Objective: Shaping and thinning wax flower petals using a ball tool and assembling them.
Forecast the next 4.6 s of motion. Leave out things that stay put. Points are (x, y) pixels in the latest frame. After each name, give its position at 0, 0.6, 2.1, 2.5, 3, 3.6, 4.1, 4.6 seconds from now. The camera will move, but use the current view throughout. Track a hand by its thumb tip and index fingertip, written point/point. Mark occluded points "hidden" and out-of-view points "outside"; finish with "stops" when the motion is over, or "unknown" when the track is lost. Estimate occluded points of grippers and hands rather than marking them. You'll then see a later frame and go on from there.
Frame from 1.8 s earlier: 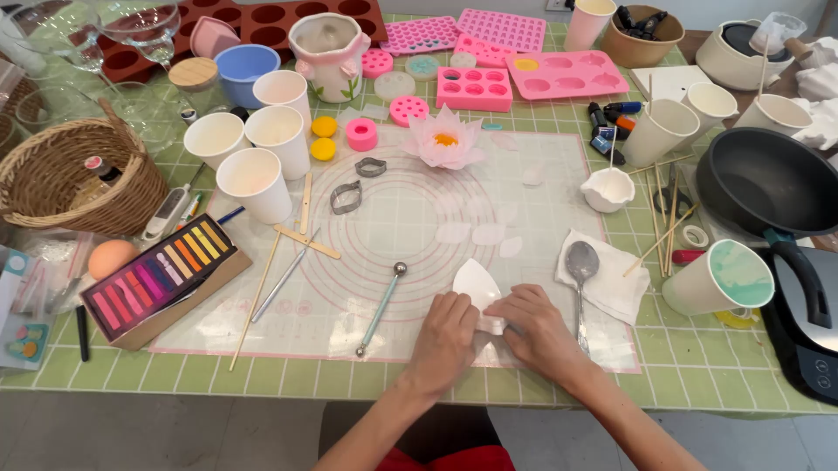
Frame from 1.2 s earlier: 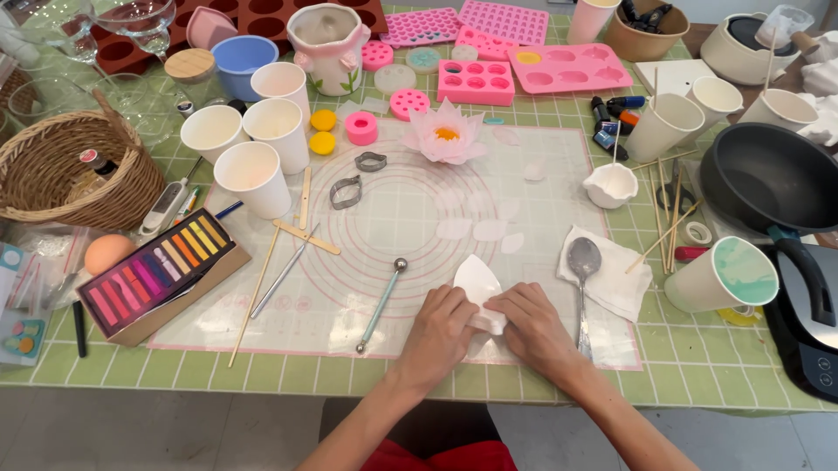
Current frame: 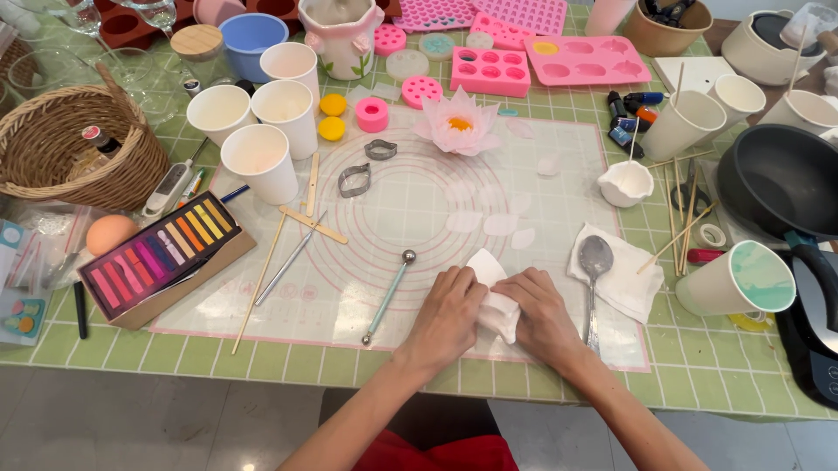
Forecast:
white silicone petal veiner mold: (492, 296) (491, 286) (497, 319) (498, 319) (506, 322) (502, 328) (504, 344) (504, 344)
pale pink wax petal: hidden hidden hidden hidden hidden (511, 310) (571, 328) (519, 338)
left hand: (466, 312)/(481, 297) (470, 305)/(482, 290) (489, 301)/(486, 304) (483, 264)/(481, 278) (517, 303)/(506, 309) (506, 276)/(502, 273) (558, 351)/(583, 323) (523, 332)/(510, 315)
right hand: (503, 311)/(495, 290) (503, 309)/(492, 286) (537, 326)/(522, 281) (524, 305)/(501, 301) (523, 314)/(502, 312) (536, 323)/(519, 308) (598, 348)/(566, 314) (560, 283)/(514, 273)

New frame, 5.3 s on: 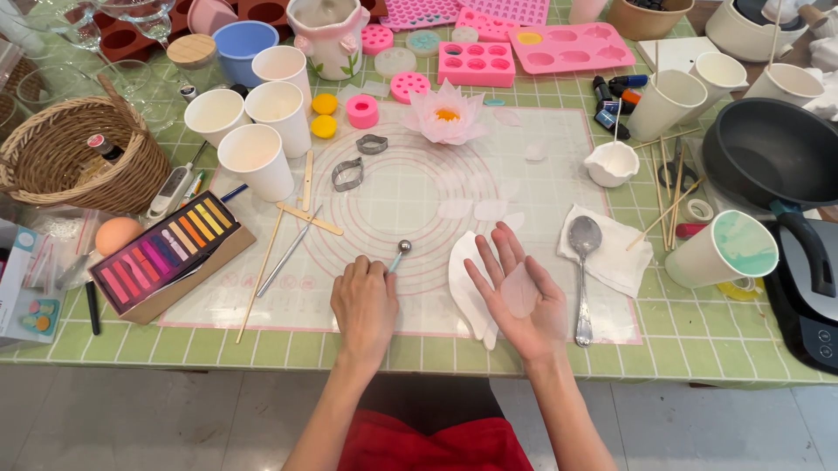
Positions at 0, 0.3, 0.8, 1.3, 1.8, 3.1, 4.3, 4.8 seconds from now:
pale pink wax petal: (519, 290) (513, 291) (511, 288) (505, 294) (507, 297) (518, 300) (506, 308) (491, 295)
teal-handled metal ball tool: (388, 280) (432, 283) (487, 304) (464, 314) (463, 319) (465, 301) (476, 296) (394, 309)
left hand: (393, 281)/(384, 275) (448, 288)/(435, 273) (508, 305)/(501, 296) (487, 307)/(488, 324) (489, 311)/(493, 322) (475, 305)/(463, 300) (497, 298)/(489, 293) (421, 278)/(416, 277)
right hand: (531, 257)/(503, 226) (550, 248)/(494, 229) (587, 266)/(498, 236) (593, 280)/(519, 234) (588, 275)/(521, 233) (575, 267)/(513, 236) (559, 271)/(504, 241) (526, 262)/(481, 238)

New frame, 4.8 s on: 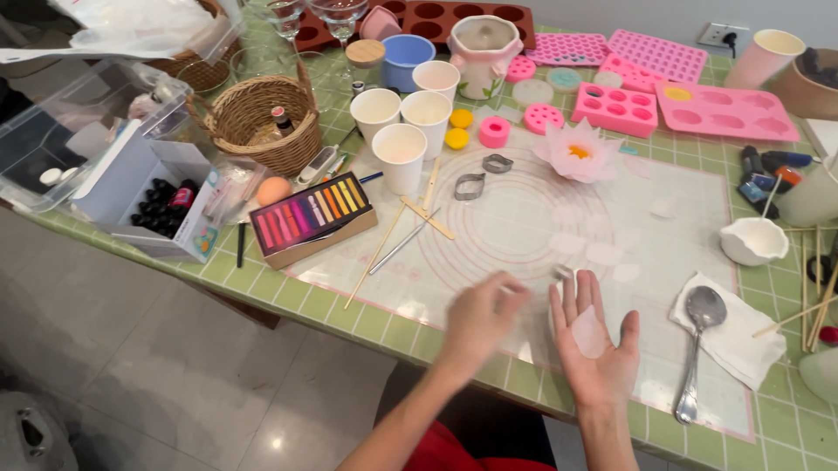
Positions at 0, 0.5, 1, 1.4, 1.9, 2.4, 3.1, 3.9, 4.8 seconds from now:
pale pink wax petal: (588, 332) (555, 318) (505, 323) (506, 321) hidden hidden hidden hidden hidden
teal-handled metal ball tool: (501, 318) (427, 310) stops
orange egg-shaped sponge: (274, 191) (274, 191) (269, 167) (452, 296) (570, 350) (598, 353) (608, 365) (611, 371) (628, 382)
left hand: (527, 295)/(520, 293) (377, 253)/(374, 236) (278, 169)/(259, 166) (447, 312)/(433, 279) (568, 373)/(549, 331) (595, 374)/(589, 329) (598, 393)/(604, 344) (620, 407)/(623, 353) (627, 410)/(620, 368)
right hand: (637, 310)/(591, 272) (598, 289)/(549, 258) (543, 287)/(487, 268) (553, 286)/(498, 263) (667, 360)/(620, 280) (727, 408)/(630, 293) (715, 348)/(591, 287) (736, 361)/(580, 293) (788, 375)/(662, 279)

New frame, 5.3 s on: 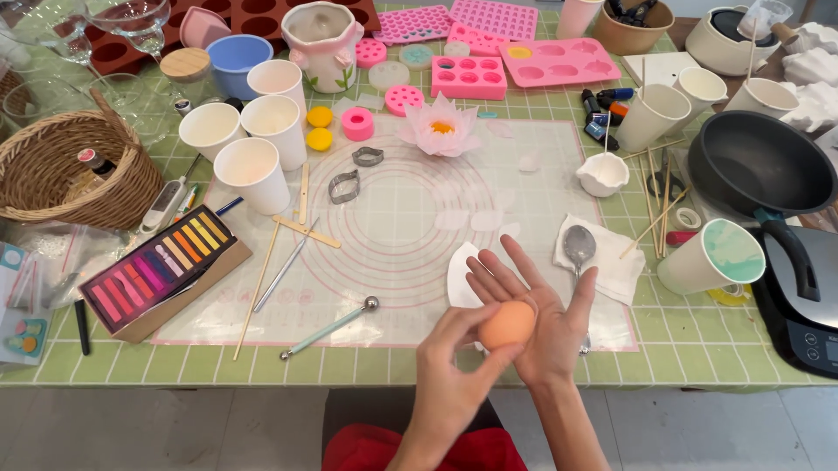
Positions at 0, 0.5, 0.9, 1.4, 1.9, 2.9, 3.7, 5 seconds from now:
pale pink wax petal: hidden hidden hidden (507, 284) hidden hidden hidden (508, 331)
orange egg-shaped sponge: (507, 326) (490, 312) (496, 318) (487, 306) (505, 313) (527, 324) (518, 316) (479, 311)
left hand: (516, 352)/(494, 310) (499, 339)/(500, 307) (506, 345)/(503, 319) (498, 333)/(477, 295) (500, 329)/(485, 291) (534, 354)/(514, 316) (524, 344)/(505, 302) (444, 295)/(478, 298)
right hand: (601, 269)/(501, 241) (522, 283)/(496, 264) (528, 276)/(500, 273) (541, 274)/(506, 258) (535, 295)/(525, 270) (634, 324)/(518, 254) (540, 278)/(506, 262) (538, 319)/(533, 312)

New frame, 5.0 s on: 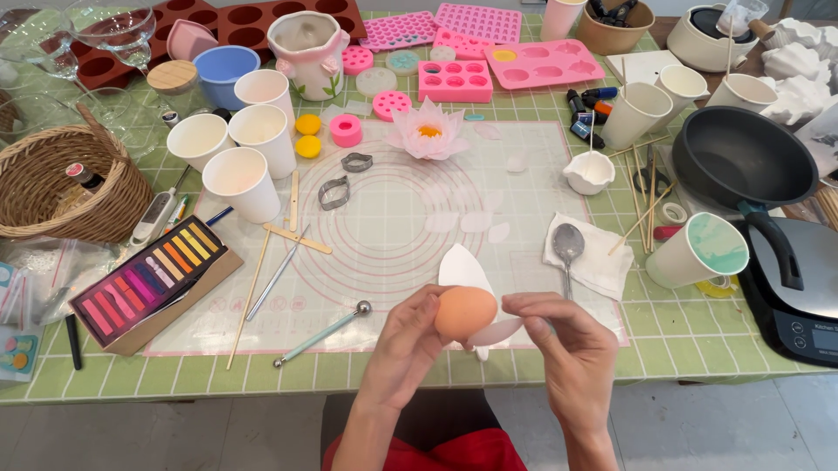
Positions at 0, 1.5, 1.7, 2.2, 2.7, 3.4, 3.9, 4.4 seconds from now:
pale pink wax petal: (496, 331) (479, 315) (472, 311) (456, 303) (443, 312) stops
orange egg-shaped sponge: (465, 313) (460, 304) (447, 296) (402, 272) (292, 272) (308, 271) stops
left hand: (431, 297)/(466, 300) (479, 322)/(468, 290) (462, 315)/(459, 279) (397, 272)/(394, 250) (319, 271)/(304, 260) (425, 310)/(434, 295) (432, 306)/(436, 299) (430, 301)/(435, 296)
right hand: (526, 318)/(520, 312) (502, 279)/(450, 271) (486, 290)/(457, 271) (464, 303)/(446, 282) (442, 299)/(428, 293) (446, 308)/(425, 310) stops

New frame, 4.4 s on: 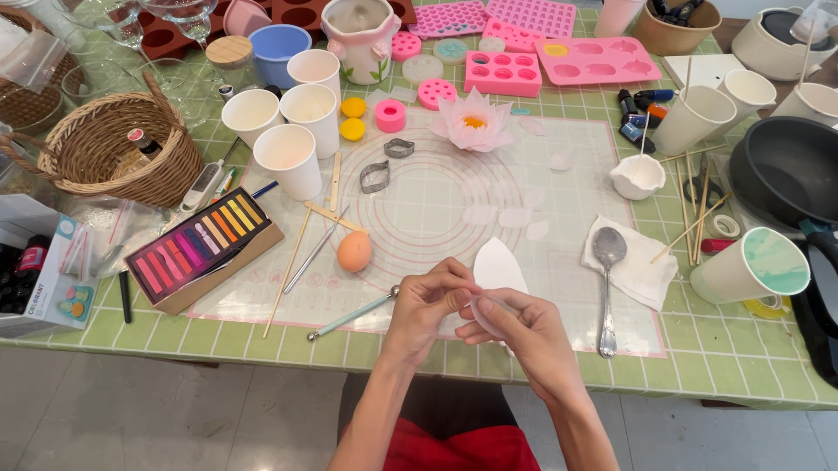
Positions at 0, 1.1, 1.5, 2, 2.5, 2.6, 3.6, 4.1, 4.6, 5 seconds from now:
pale pink wax petal: (484, 314) (496, 285) (507, 265) (536, 271) (543, 261) (544, 260) (566, 261) (561, 270) (556, 257) (546, 224)
left hand: (471, 296)/(476, 291) (494, 260)/(500, 261) (505, 235)/(511, 239) (541, 244)/(549, 243) (532, 254)/(539, 247) (533, 253)/(541, 245) (553, 265)/(554, 264) (554, 282)/(552, 280) (549, 264)/(539, 264) (554, 207)/(546, 202)
right hand: (485, 302)/(464, 301) (512, 300)/(495, 285) (548, 292)/(544, 267) (534, 282)/(517, 278) (538, 275)/(520, 268) (540, 274)/(522, 266) (569, 264)/(567, 243) (567, 259)/(547, 250) (559, 257)/(539, 244) (546, 235)/(533, 222)

